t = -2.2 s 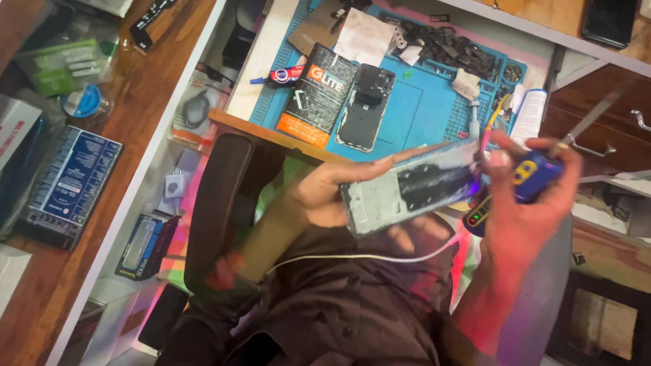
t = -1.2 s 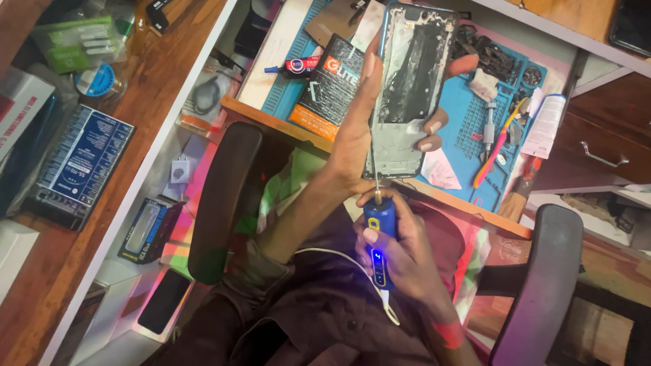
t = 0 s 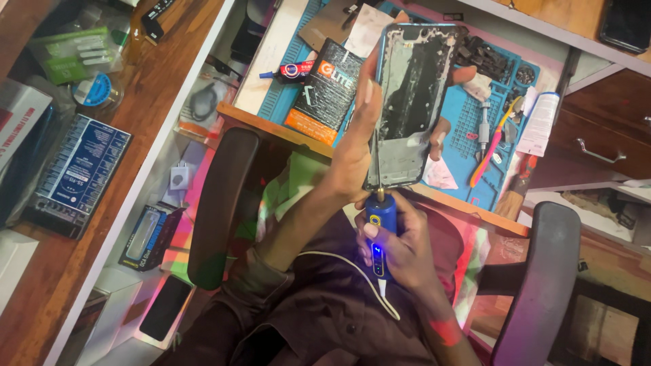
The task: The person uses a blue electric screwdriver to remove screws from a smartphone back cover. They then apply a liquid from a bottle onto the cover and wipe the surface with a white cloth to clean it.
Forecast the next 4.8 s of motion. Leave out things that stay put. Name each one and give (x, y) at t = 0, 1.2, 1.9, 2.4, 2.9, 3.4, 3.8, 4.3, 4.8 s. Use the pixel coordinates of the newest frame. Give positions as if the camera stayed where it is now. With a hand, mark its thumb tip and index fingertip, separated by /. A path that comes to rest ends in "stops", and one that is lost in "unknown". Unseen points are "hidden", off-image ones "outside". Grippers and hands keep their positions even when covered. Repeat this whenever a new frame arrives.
smartphone frame with gray and black interior: (411, 105) (402, 107) (396, 112) (390, 111) (387, 112) (401, 127) (391, 118) (377, 116) (371, 112)
blue electric screwdriver with white cable: (381, 234) (382, 233) (381, 234) (381, 236) (382, 236) (400, 246) (400, 250) (438, 236) (415, 231)
left hand: (366, 95)/(391, 35) (362, 104)/(376, 42) (351, 115)/(370, 49) (344, 113)/(361, 49) (338, 113)/(356, 51) (356, 125)/(374, 59) (343, 104)/(363, 52) (385, 125)/(356, 51) (386, 123)/(340, 43)
right hand: (365, 226)/(360, 205) (364, 223)/(362, 211) (361, 225)/(360, 215) (360, 228)/(357, 217) (361, 227)/(360, 220) (396, 247)/(378, 238) (385, 257)/(377, 240) (422, 233)/(420, 200) (401, 220)/(401, 190)

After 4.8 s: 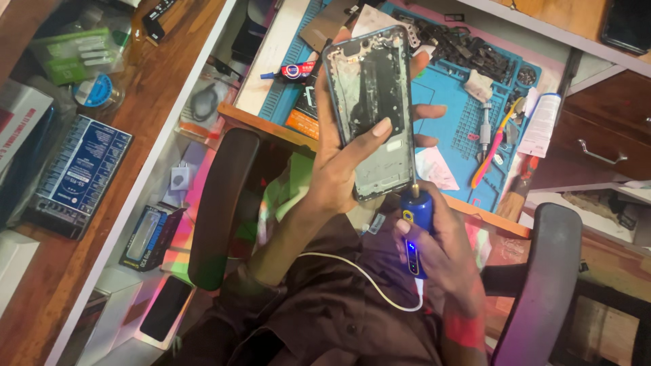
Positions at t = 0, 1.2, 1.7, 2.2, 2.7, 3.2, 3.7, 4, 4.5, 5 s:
smartphone frame with gray and black interior: (373, 113) (389, 134) (350, 98) (348, 96) (346, 98) (347, 99) (338, 95) stops
left hand: (388, 124)/(342, 43) (397, 146)/(373, 62) (373, 105)/(357, 47) (367, 100)/(353, 46) (365, 103)/(350, 56) (365, 105)/(348, 50) (359, 100)/(345, 48) (363, 103)/(347, 49) (362, 102)/(346, 50) (360, 103)/(356, 60)
right hand: (402, 221)/(402, 190) (405, 210)/(409, 189) (392, 234)/(391, 192) (391, 231)/(385, 198) (389, 229)/(382, 198) (389, 223)/(384, 192) (392, 224)/(386, 198) stops

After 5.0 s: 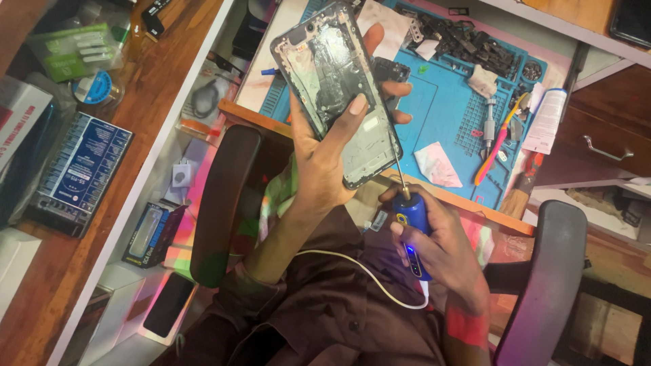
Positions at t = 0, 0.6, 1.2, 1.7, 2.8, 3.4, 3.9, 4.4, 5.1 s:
smartphone frame with gray and black interior: (339, 95) (338, 95) (339, 97) (351, 102) (344, 101) (355, 106) (367, 121) (365, 137) (363, 155)
blue electric screwdriver with white cable: (415, 235) (415, 235) (415, 234) (418, 232) (414, 232) (434, 226) (428, 220) (424, 212) (419, 218)
left hand: (358, 101)/(355, 57) (360, 101)/(340, 50) (362, 104)/(346, 49) (370, 108)/(353, 52) (364, 104)/(348, 47) (369, 110)/(364, 52) (385, 121)/(385, 69) (376, 139)/(380, 81) (378, 134)/(395, 119)
right hand: (393, 225)/(386, 201) (392, 225)/(385, 200) (394, 223)/(387, 200) (395, 222)/(390, 197) (392, 222)/(388, 196) (413, 213)/(413, 184) (403, 212)/(413, 166) (408, 200)/(428, 157) (399, 207)/(415, 157)

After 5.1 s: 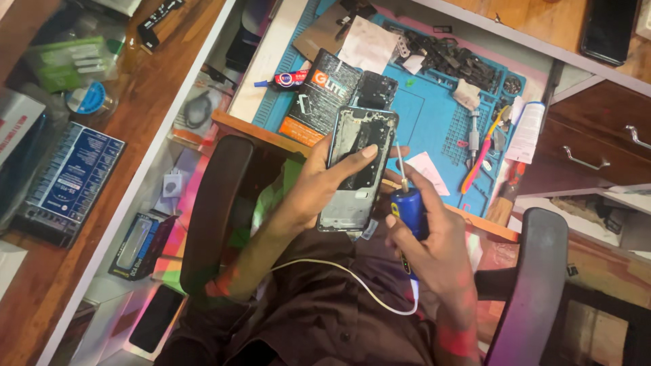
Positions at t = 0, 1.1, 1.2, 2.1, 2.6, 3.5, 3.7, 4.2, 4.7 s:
smartphone frame with gray and black interior: (357, 169) (362, 173) (361, 172) (361, 177) (361, 178) (357, 176) (353, 186) (354, 190) (355, 192)
blue electric screwdriver with white cable: (411, 230) (406, 232) (405, 231) (412, 228) (415, 228) (412, 234) (413, 228) (403, 225) (396, 228)
left hand: (371, 149)/(387, 134) (374, 152)/(386, 140) (371, 153)/(385, 137) (375, 158)/(387, 135) (376, 159)/(390, 136) (376, 154)/(375, 102) (376, 171)/(381, 121) (377, 165)/(392, 127) (331, 137)/(392, 136)
right hand: (392, 219)/(406, 171) (389, 218)/(404, 165) (388, 219)/(403, 166) (397, 216)/(412, 162) (399, 218)/(410, 163) (392, 223)/(407, 170) (395, 224)/(408, 160) (386, 228)/(409, 158) (373, 224)/(400, 160)

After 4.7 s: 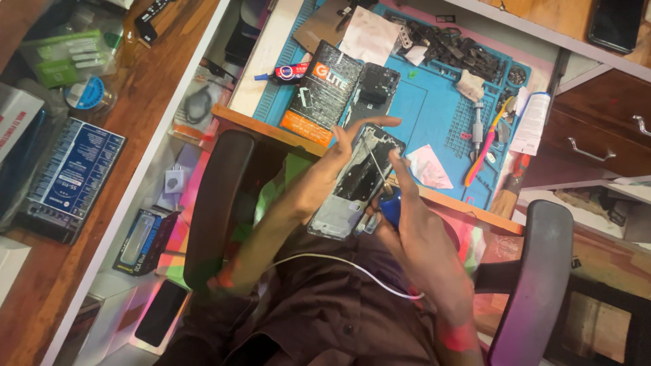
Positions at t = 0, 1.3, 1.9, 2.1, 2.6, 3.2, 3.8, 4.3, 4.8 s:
smartphone frame with gray and black interior: (355, 182) (373, 162) (374, 152) (369, 147) (340, 108) (335, 96) (335, 91) (289, 93) (319, 99)
blue electric screwdriver with white cable: (397, 219) (391, 224) (380, 225) (373, 225) (377, 239) (374, 249) (378, 250) (385, 260) (382, 263)
left hand: (329, 126)/(393, 124) (315, 108)/(393, 104) (306, 115)/(378, 94) (300, 111)/(368, 87) (265, 85)/(316, 44) (254, 75)/(303, 31) (251, 61)/(341, 33) (193, 111)/(241, 49) (224, 69)/(339, 60)
right hand: (374, 215)/(401, 149) (372, 233)/(394, 169) (363, 232)/(380, 169) (357, 236)/(376, 170) (360, 244)/(363, 183) (355, 246)/(342, 189) (361, 250)/(341, 195) (369, 259)/(343, 207) (362, 266)/(335, 214)

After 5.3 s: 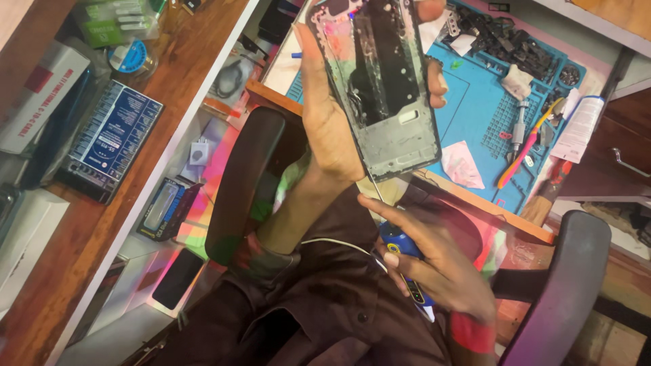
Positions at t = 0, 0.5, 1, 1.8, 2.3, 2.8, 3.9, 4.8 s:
smartphone frame with gray and black interior: (378, 83) (390, 92) (379, 85) (397, 97) (389, 91) (390, 90) (396, 100) (414, 156)
blue electric screwdriver with white cable: (406, 261) (407, 259) (406, 261) (412, 254) (412, 254) (412, 254) (418, 252) (431, 226)
left hand: (291, 38)/(412, 40) (307, 48)/(384, 19) (294, 43)/(404, 23) (319, 55)/(381, 27) (306, 59)/(362, 25) (305, 63)/(362, 27) (327, 55)/(381, 15) (445, 149)/(456, 150)
right hand: (384, 258)/(365, 199) (385, 253)/(368, 198) (383, 255)/(366, 202) (391, 251)/(375, 197) (392, 250)/(377, 193) (391, 250)/(378, 192) (396, 249)/(397, 181) (439, 188)/(433, 167)

